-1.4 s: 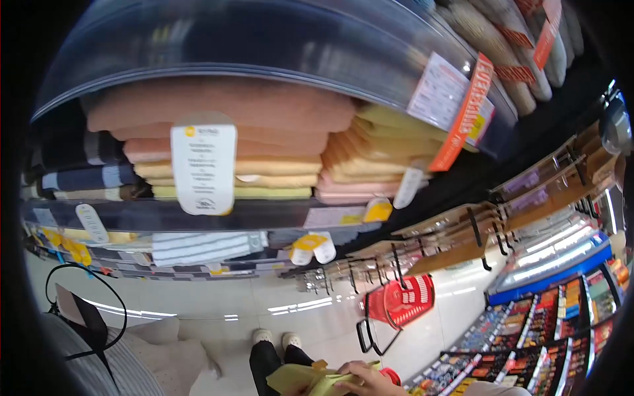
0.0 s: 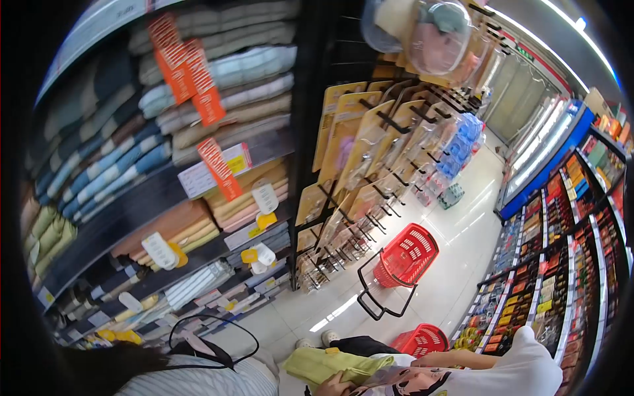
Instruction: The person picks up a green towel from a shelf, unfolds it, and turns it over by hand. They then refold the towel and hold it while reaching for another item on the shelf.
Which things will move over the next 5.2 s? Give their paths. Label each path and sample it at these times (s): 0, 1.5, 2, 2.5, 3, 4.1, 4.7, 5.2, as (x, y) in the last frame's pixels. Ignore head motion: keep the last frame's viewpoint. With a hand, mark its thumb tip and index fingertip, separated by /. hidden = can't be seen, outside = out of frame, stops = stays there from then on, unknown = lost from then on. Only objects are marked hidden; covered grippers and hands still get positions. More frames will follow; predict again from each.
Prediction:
light green towel: (335, 367) (344, 354) (378, 315) (406, 304) (379, 306) (363, 301) (410, 310) (408, 312)
left hand: (345, 378)/(346, 370) (353, 371)/(354, 355) (370, 325)/(370, 318) (383, 319)/(383, 313) (373, 312)/(373, 307) (358, 315)/(355, 310) (394, 320)/(394, 312) (395, 322)/(394, 315)
right hand: (418, 372)/(413, 366) (408, 372)/(406, 369) (407, 348)/(403, 336) (432, 313)/(445, 287) (387, 313)/(386, 303) (379, 306)/(379, 294) (554, 337)/(572, 345) (555, 333)/(580, 337)

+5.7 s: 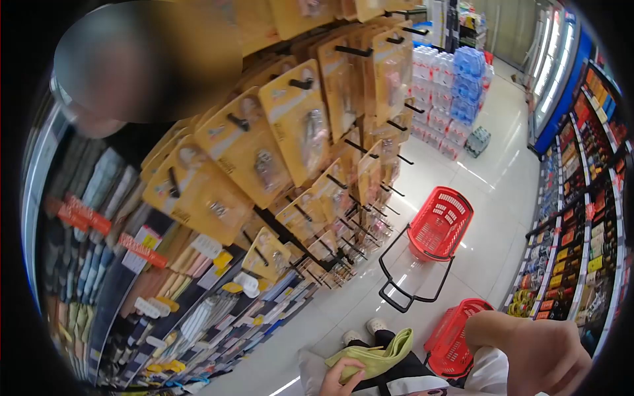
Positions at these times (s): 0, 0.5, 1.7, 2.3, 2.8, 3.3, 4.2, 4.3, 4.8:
light green towel: (372, 358) outside outside outside outside outside outside outside outside
left hand: (362, 373)/(359, 366) outside outside outside outside outside outside outside outside

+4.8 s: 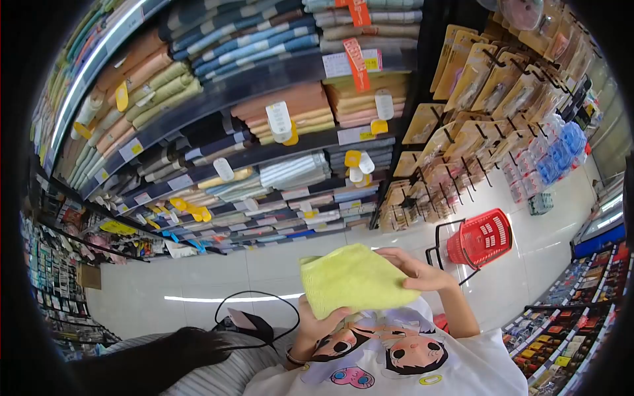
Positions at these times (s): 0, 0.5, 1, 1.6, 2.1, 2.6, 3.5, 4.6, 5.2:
light green towel: (355, 280) (347, 259) (356, 238) (340, 256) (319, 261) (345, 279) (376, 268) (360, 269) (350, 264)
left hand: (345, 305)/(338, 287) (313, 290)/(310, 274) (324, 292)/(313, 259) (317, 278)/(317, 258) (312, 290)/(304, 269) (321, 295)/(309, 280) (389, 328)/(388, 313) (339, 274)/(348, 261) (328, 265)/(332, 253)
right hand: (398, 285)/(383, 243) (387, 264)/(404, 209) (390, 252)/(405, 186) (390, 250)/(374, 242) (374, 260)/(364, 245) (369, 248)/(372, 245) (412, 231)/(386, 218) (427, 215)/(395, 213) (381, 247)/(377, 241)

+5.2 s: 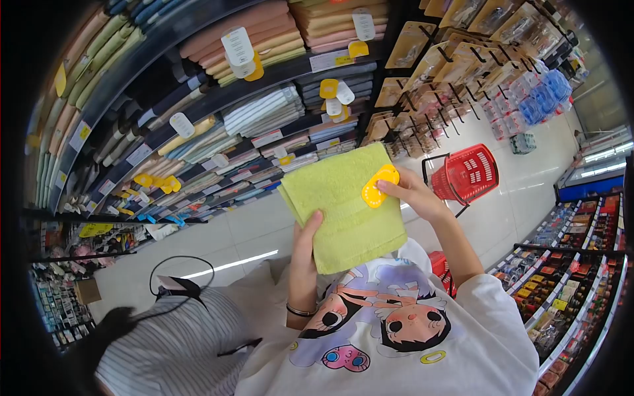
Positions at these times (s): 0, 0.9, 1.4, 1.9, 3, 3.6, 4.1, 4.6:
light green towel: (345, 208) (359, 208) (355, 210) (343, 218) (375, 278) (381, 310) (381, 314) (382, 305)
left hand: (318, 213)/(320, 197) (333, 209)/(336, 197) (324, 211)/(329, 200) (309, 221)/(317, 210) (369, 280)/(367, 269) (385, 315)/(382, 305) (374, 318)/(371, 306) (377, 307)/(374, 299)
right hand: (380, 183)/(372, 177) (394, 187)/(386, 180) (396, 188)/(384, 177) (389, 207)/(375, 188) (402, 252)/(401, 251) (403, 293)/(402, 290) (411, 292)/(409, 291) (409, 284)/(408, 284)

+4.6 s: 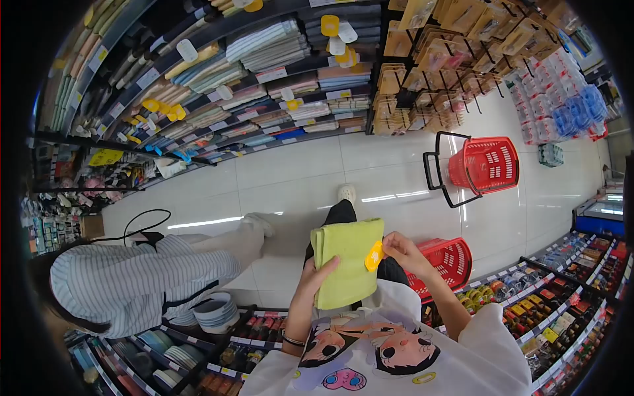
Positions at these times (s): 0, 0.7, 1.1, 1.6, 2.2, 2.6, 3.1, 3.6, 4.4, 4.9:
light green towel: (347, 262) (370, 236) (344, 169) (323, 132) (334, 125) (310, 108) (297, 137) (281, 145) (318, 154) (290, 81)
left hand: (336, 260)/(338, 252) (360, 228)/(360, 223) (324, 163)/(324, 159) (312, 133)/(305, 124) (334, 148)/(320, 119) (266, 151)/(251, 131) (272, 176)/(269, 159) (254, 182)/(255, 166) (227, 242)/(235, 226) (203, 144)/(217, 133)
right hand: (385, 248)/(384, 247) (407, 230)/(406, 228) (417, 223)/(412, 221) (386, 193)/(384, 170) (334, 175)/(340, 136) (345, 123)/(332, 106) (337, 152)/(327, 130) (326, 154)/(316, 144) (432, 168)/(379, 135) (376, 70)/(343, 69)

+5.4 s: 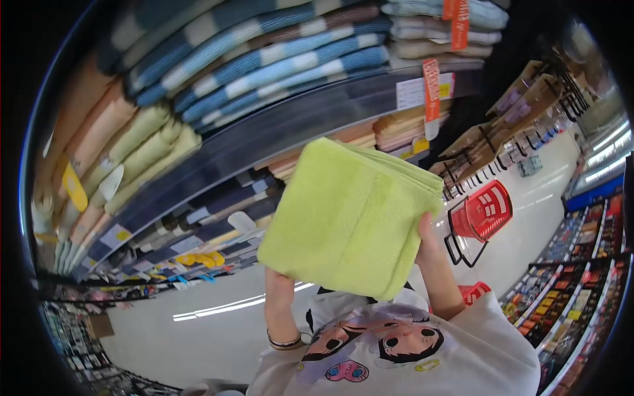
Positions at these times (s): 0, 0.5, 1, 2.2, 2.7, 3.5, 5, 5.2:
light green towel: (349, 218) (406, 247) (408, 264) (365, 249) (406, 262) (436, 218) (437, 208) (438, 207)
left hand: (278, 272)/(285, 240) (306, 305)/(335, 251) (391, 290)/(377, 275) (342, 280)/(348, 258) (384, 276)/(373, 262) (348, 173)/(329, 150) (348, 185)/(337, 159) (347, 186)/(334, 159)
right hand: (422, 215)/(386, 199) (471, 202)/(426, 200) (435, 224)/(422, 233) (437, 224)/(422, 225) (435, 245)/(419, 237) (475, 214)/(451, 209) (476, 209)/(452, 197) (473, 215)/(454, 198)

